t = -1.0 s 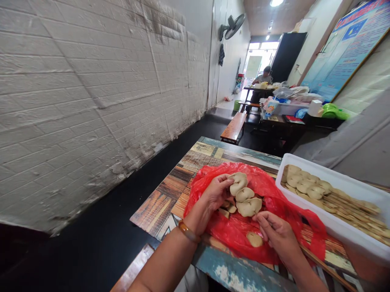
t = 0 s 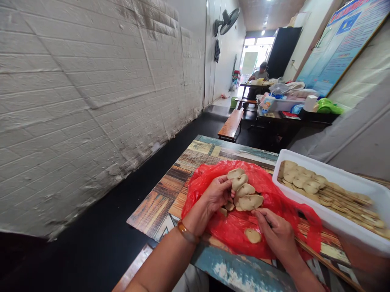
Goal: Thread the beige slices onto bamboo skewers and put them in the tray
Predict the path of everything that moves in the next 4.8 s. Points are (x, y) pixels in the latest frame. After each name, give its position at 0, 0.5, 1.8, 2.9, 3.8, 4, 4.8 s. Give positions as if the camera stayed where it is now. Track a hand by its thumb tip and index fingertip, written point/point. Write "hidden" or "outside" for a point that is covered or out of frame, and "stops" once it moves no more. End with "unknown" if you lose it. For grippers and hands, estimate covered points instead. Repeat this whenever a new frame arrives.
bamboo skewer loaded with beige slices: (244, 191) (245, 189) (248, 181) (253, 200) (252, 199) stops
left hand: (237, 181)/(239, 183) (232, 174)/(238, 176) (258, 189)/(257, 191) (254, 196)/(248, 189) (260, 203)/(248, 194) (246, 188)/(237, 180) (244, 185)/(231, 177)
right hand: (257, 214)/(252, 216) (258, 212)/(253, 216) (263, 211)/(256, 219) (268, 228)/(260, 235) stops

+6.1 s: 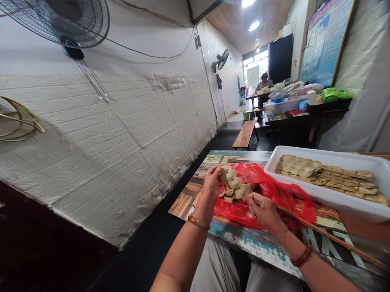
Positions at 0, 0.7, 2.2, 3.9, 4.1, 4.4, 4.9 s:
bamboo skewer loaded with beige slices: (234, 182) (234, 182) (231, 178) (301, 165) (297, 163) stops
left hand: (223, 167)/(221, 166) (222, 165)/(221, 168) (233, 180)/(232, 174) (238, 203)/(240, 202) (238, 202)/(240, 202) (238, 203)/(240, 202) (238, 206)/(240, 203)
right hand: (247, 198)/(246, 206) (246, 198)/(247, 207) (249, 191)/(245, 194) (324, 162)/(324, 165) (324, 167)/(324, 171) (297, 203)/(292, 202) (295, 212)/(296, 214)

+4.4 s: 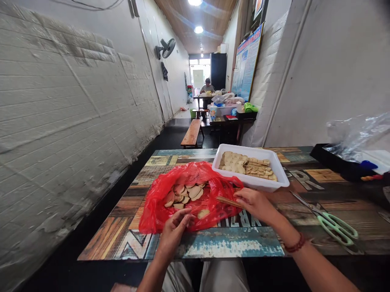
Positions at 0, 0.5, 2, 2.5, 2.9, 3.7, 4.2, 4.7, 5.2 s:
thin bamboo skewer: hidden hidden (194, 201) (197, 208) (202, 192) (208, 186) (204, 189) (204, 193) (203, 195)
left hand: (191, 215)/(193, 212) (191, 218)/(192, 213) (159, 208)/(157, 212) (180, 205)/(179, 210) (191, 200)/(191, 201) (191, 184)/(187, 186) (192, 181)/(193, 180) (194, 183)/(193, 182) (194, 183)/(192, 182)
right hand: (239, 198)/(235, 197) (237, 205)/(237, 206) (236, 204)/(239, 203) (204, 212)/(199, 207) (206, 190)/(201, 191) (208, 187)/(207, 191) (206, 194)/(200, 190) (206, 196)/(200, 190) (205, 198)/(199, 191)

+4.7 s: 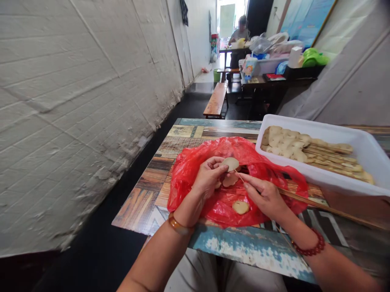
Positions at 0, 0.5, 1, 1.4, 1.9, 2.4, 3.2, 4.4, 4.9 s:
left hand: (231, 167)/(226, 163) (231, 167)/(226, 163) (233, 167)/(228, 165) (234, 169)/(231, 166) (234, 169)/(232, 166) (238, 171)/(233, 169) (231, 168)/(227, 167) stops

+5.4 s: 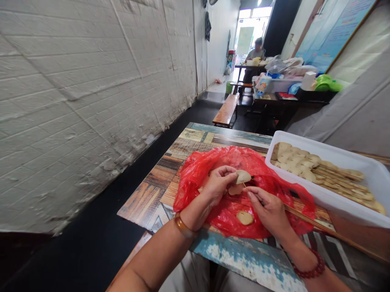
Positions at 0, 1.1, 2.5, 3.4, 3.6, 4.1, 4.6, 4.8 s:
thin bamboo skewer: (246, 187) (247, 187) (244, 189) (254, 194) (247, 189) (254, 191) (266, 185) (264, 186)
oval beige slice: (243, 176) (242, 176) (237, 172) (248, 183) (243, 176) (250, 181) (260, 175) (257, 176)
left hand: (241, 174)/(237, 174) (242, 174)/(237, 174) (236, 170)/(240, 174) (249, 183)/(250, 186) (244, 177)/(245, 179) (250, 181)/(250, 185) (236, 185)/(235, 185) (236, 185)/(234, 185)
right hand: (249, 194)/(243, 191) (250, 193)/(242, 187) (247, 195)/(243, 197) (249, 192)/(246, 198) (248, 193)/(245, 197) (252, 191)/(247, 196) (266, 185)/(261, 191) (263, 186)/(258, 191)

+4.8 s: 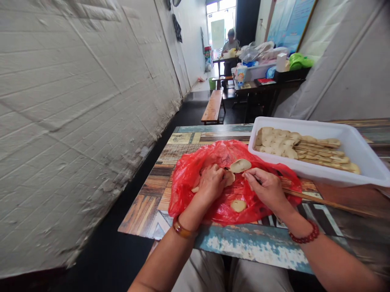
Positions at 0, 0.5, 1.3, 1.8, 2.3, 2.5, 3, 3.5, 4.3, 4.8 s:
thin bamboo skewer: (247, 174) (247, 175) (228, 176) stops
oval beige slice: (240, 166) (241, 168) (232, 180) stops
round beige slice: hidden (223, 167) (212, 161) (212, 161) (213, 162) (213, 163) (212, 163) (211, 164) (215, 165) (214, 165)
left hand: (226, 178)/(225, 178) (223, 166)/(218, 168) (215, 165)/(212, 157) (213, 166)/(211, 155) (212, 167)/(213, 156) (213, 169)/(214, 157) (215, 166)/(212, 157) (216, 168)/(213, 157) (215, 167)/(212, 157) (214, 166)/(212, 157)
right hand: (246, 174)/(244, 179) (247, 177)/(244, 181) (239, 187)/(237, 192) (239, 187)/(237, 191) (239, 187)/(237, 192) (239, 187)/(237, 192) (240, 188)/(237, 192) (241, 189)/(238, 193) (241, 187)/(236, 189) (240, 188)/(234, 186)

